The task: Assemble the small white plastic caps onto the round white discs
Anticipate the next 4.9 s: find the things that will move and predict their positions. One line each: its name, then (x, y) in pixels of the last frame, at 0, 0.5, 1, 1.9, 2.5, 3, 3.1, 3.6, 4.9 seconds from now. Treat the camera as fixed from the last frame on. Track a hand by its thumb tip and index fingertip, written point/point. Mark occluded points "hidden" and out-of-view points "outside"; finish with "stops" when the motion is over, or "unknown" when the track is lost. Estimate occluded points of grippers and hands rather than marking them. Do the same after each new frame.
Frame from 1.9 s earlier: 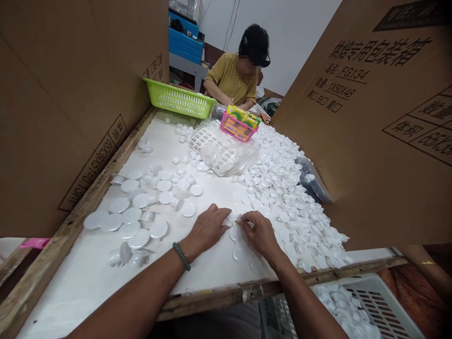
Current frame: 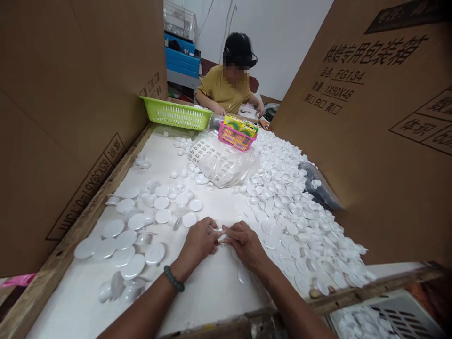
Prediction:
round white disc: (222, 236) (220, 239) (220, 241) (214, 243) (191, 243) (171, 242) stops
left hand: (221, 232)/(218, 231) (224, 239)/(217, 232) (226, 237)/(215, 230) (218, 236)/(218, 230) (196, 233)/(204, 231) (231, 249)/(231, 239) (230, 246)/(228, 242) (220, 241)/(219, 230) (217, 237)/(215, 226)
right hand: (224, 238)/(217, 233) (221, 242)/(223, 237) (222, 243)/(222, 234) (225, 252)/(223, 227) (221, 222)/(218, 215) (216, 201)/(212, 201) (223, 205)/(219, 204) (239, 225)/(237, 223) (233, 225)/(227, 225)

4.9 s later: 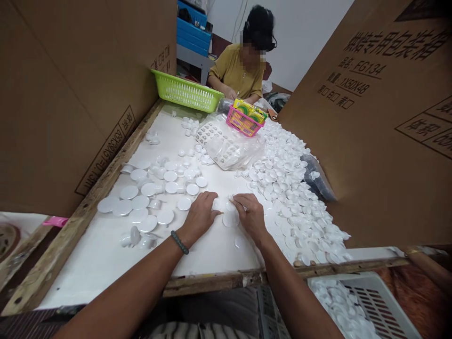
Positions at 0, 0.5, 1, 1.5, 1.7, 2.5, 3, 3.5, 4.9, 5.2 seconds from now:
round white disc: (220, 204) (213, 202) (218, 203) (219, 207) (218, 208) (221, 206) (218, 209) hidden (191, 197) (191, 197)
small white plastic cap: (231, 199) (216, 202) hidden hidden hidden hidden hidden hidden hidden hidden
small white plastic cap: hidden hidden hidden hidden hidden hidden hidden (249, 177) (231, 203) (230, 204)
right hand: (234, 201)/(229, 200) (221, 207)/(214, 211) (228, 200)/(223, 196) (217, 211)/(217, 204) (217, 211)/(219, 205) (219, 211)/(221, 205) (220, 211)/(217, 206) (250, 178)/(245, 175) (234, 204)/(232, 206) (232, 206)/(230, 208)

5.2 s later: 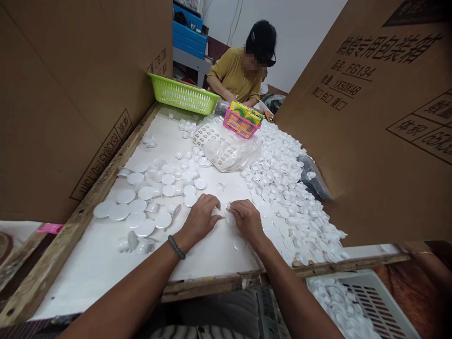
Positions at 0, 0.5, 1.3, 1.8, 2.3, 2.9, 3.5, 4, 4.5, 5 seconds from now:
round white disc: (218, 212) (212, 200) (215, 202) (217, 210) (218, 211) (217, 211) (206, 205) (196, 199) stops
small white plastic cap: (228, 206) (218, 198) hidden hidden hidden hidden hidden hidden hidden hidden
small white plastic cap: hidden hidden hidden hidden hidden hidden (226, 189) (236, 196) (237, 195) (232, 199)
left hand: (220, 214)/(219, 211) (210, 207)/(212, 197) (216, 204)/(215, 202) (216, 205)/(211, 203) (218, 206)/(212, 204) (218, 205)/(214, 206) (214, 199)/(214, 198) (229, 207)/(225, 205) (225, 205)/(224, 206) (216, 225)/(216, 222)
right hand: (231, 208)/(228, 210) (221, 199)/(217, 201) (222, 202)/(218, 195) (216, 214)/(217, 208) (216, 215)/(218, 207) (217, 212)/(216, 209) (228, 192)/(224, 190) (238, 198)/(236, 200) (240, 196)/(236, 199) (234, 200)/(231, 202)

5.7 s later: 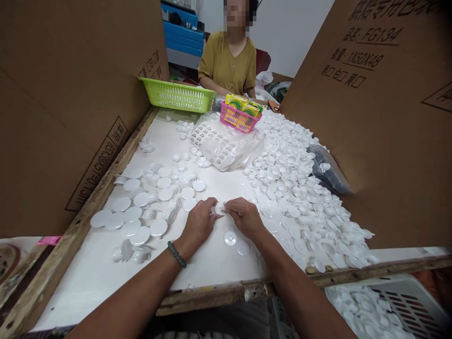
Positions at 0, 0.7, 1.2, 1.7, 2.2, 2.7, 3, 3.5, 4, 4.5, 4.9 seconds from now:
small white plastic cap: hidden hidden hidden hidden hidden hidden hidden hidden (246, 170) (236, 193) (223, 203)
left hand: (216, 214)/(218, 206) (214, 214)/(217, 209) (218, 209)/(215, 207) (220, 210)/(213, 209) (223, 209)/(214, 210) (221, 211)/(215, 212) (220, 209)/(215, 212) (227, 217)/(227, 211) (208, 208)/(213, 210) (213, 207)/(216, 208) (219, 211)/(217, 211)
right hand: (226, 209)/(222, 212) (226, 212)/(219, 217) (224, 210)/(220, 202) (221, 217)/(218, 208) (219, 220)/(219, 208) (217, 220)/(222, 211) (219, 218)/(223, 214) (240, 197)/(238, 196) (248, 175)/(247, 169) (238, 195)/(235, 190) (225, 208)/(220, 207)

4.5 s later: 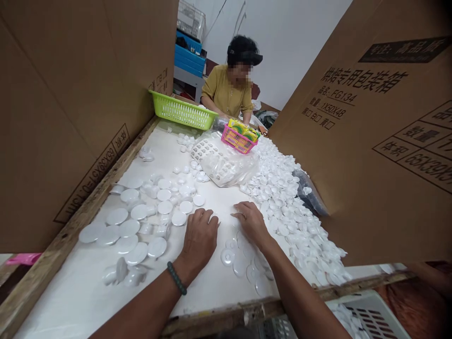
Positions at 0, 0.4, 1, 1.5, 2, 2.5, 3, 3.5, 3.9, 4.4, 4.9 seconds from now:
round white disc: hidden (219, 223) (220, 226) (217, 224) (215, 227) (221, 226) (216, 228) (216, 230) (215, 234) (215, 231) hidden
small white plastic cap: (234, 210) (222, 219) (233, 213) (220, 223) (218, 226) hidden hidden hidden hidden hidden hidden
left hand: (214, 224)/(216, 225) (219, 228)/(217, 228) (216, 229)/(220, 223) (215, 228)/(219, 218) (215, 227)/(218, 212) (217, 222)/(218, 221) (215, 222)/(212, 221) (217, 223)/(212, 223) (216, 226)/(210, 223) (218, 225)/(210, 222) (219, 226)/(217, 221)
right hand: (236, 212)/(232, 207) (224, 225)/(219, 224) (235, 214)/(233, 212) (226, 225)/(222, 229) (226, 228)/(221, 233) (226, 227)/(222, 219) (215, 231)/(217, 228) (215, 234)/(216, 231) (215, 235)/(216, 233) (233, 220)/(232, 222) (239, 216)/(234, 215)

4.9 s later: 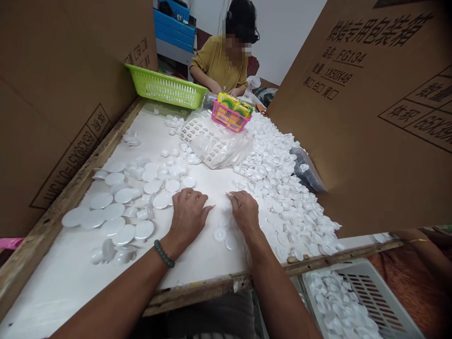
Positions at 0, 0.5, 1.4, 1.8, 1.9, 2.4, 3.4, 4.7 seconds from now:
bunch of small white caps: hidden hidden (172, 160) (197, 177) (206, 179) (211, 190) hidden hidden
small white plastic cap: hidden hidden hidden hidden hidden hidden (174, 146) (206, 197)
left hand: (209, 204)/(207, 201) (205, 206)/(202, 203) (214, 209)/(214, 211) (213, 210)/(211, 215) (212, 211)/(211, 215) (207, 210)/(213, 213) (208, 208)/(212, 212) (206, 207)/(206, 193)
right hand: (230, 195)/(226, 195) (222, 204)/(219, 198) (168, 155)/(171, 156) (197, 172)/(198, 175) (205, 175)/(204, 176) (213, 190)/(211, 184) (173, 156)/(171, 147) (216, 203)/(205, 193)

